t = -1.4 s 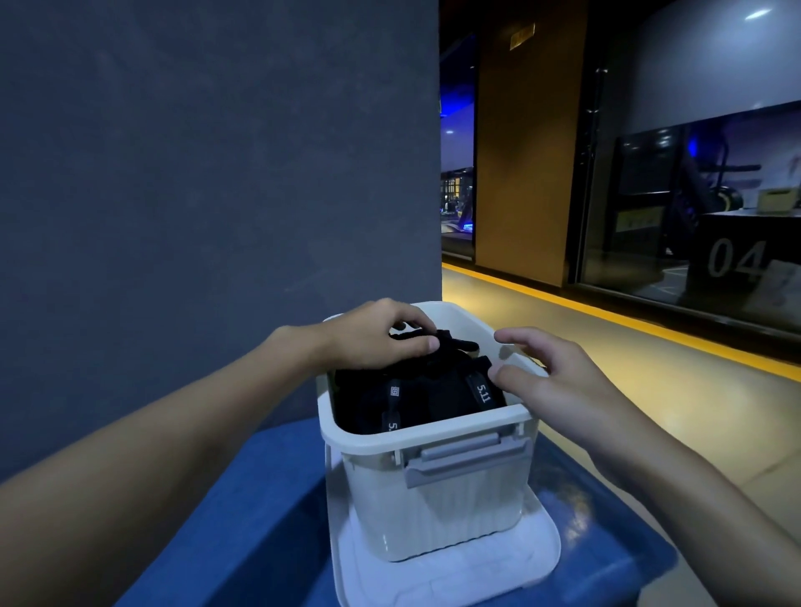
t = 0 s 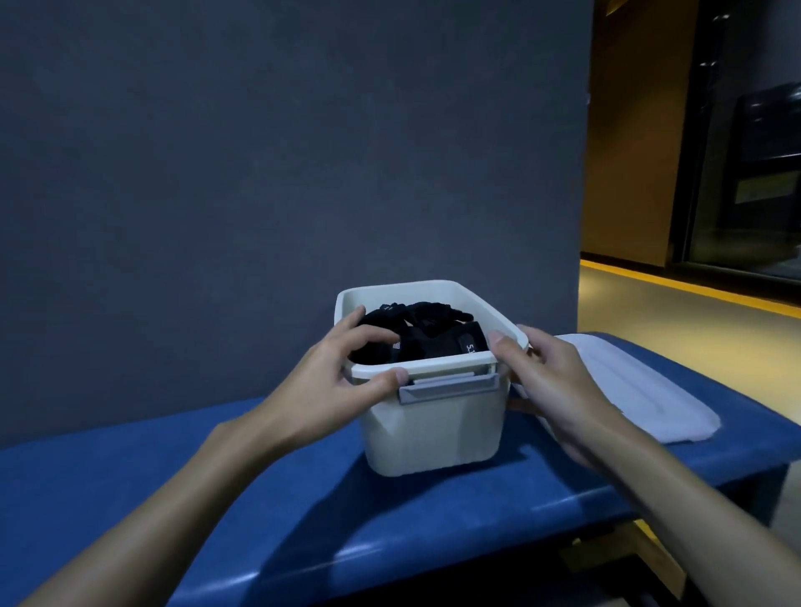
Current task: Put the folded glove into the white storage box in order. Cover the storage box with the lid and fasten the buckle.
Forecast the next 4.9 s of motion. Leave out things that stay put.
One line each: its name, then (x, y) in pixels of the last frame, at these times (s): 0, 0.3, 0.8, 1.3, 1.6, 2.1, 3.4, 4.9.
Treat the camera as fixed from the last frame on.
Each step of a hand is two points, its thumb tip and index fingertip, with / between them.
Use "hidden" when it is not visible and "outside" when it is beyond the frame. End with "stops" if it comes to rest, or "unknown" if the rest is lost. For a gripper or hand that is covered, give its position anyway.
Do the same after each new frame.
white storage box: (433, 390) (410, 403) stops
white box lid with grey handle: (619, 386) (619, 386) (619, 386) (547, 349) (556, 296) (523, 211) (399, 338) (399, 336)
left hand: (409, 373)/(407, 340) (371, 386)/(377, 358) (491, 375)/(498, 347) (492, 379)/(501, 345) (494, 367)/(498, 334) (511, 362)/(487, 268) (363, 400)/(356, 354) (433, 405)/(403, 353)
right hand: (489, 331)/(478, 343) (468, 349)/(455, 347) (533, 443)/(552, 425) (591, 390)/(603, 393) (647, 307)/(682, 301) (649, 250)/(674, 221) (478, 333)/(471, 317) (488, 350)/(491, 319)

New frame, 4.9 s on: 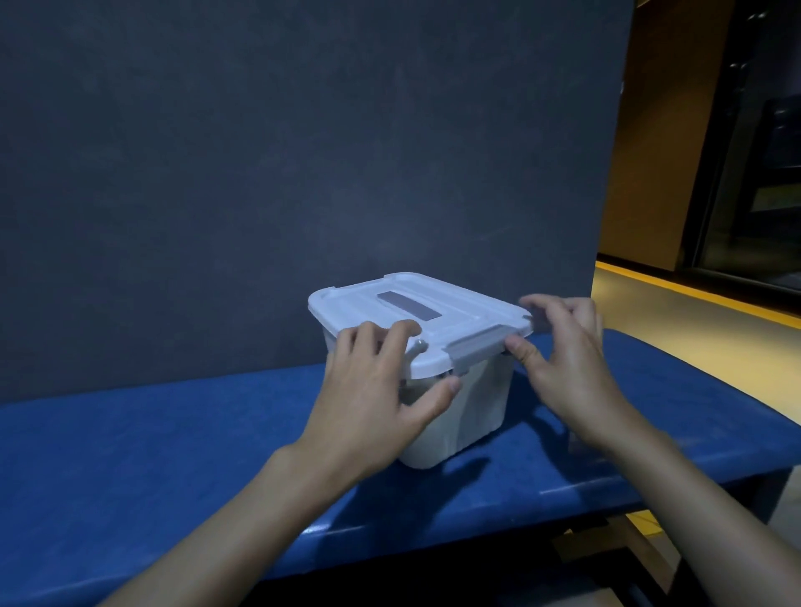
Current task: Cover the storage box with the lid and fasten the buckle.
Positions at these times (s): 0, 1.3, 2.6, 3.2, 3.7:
white storage box: (428, 386) (347, 374) (343, 375) (306, 374) (303, 364)
white box lid with grey handle: (417, 315) (339, 313) (331, 313) (297, 314) (296, 306)
left hand: (454, 381)/(424, 330) (269, 321)/(255, 309) (259, 302)/(254, 286) (251, 318)/(255, 313) (257, 305)/(259, 308)
right hand: (508, 334)/(512, 304) (390, 312)/(417, 314) (294, 303)/(304, 321) (326, 303)/(354, 312) (321, 293)/(334, 308)

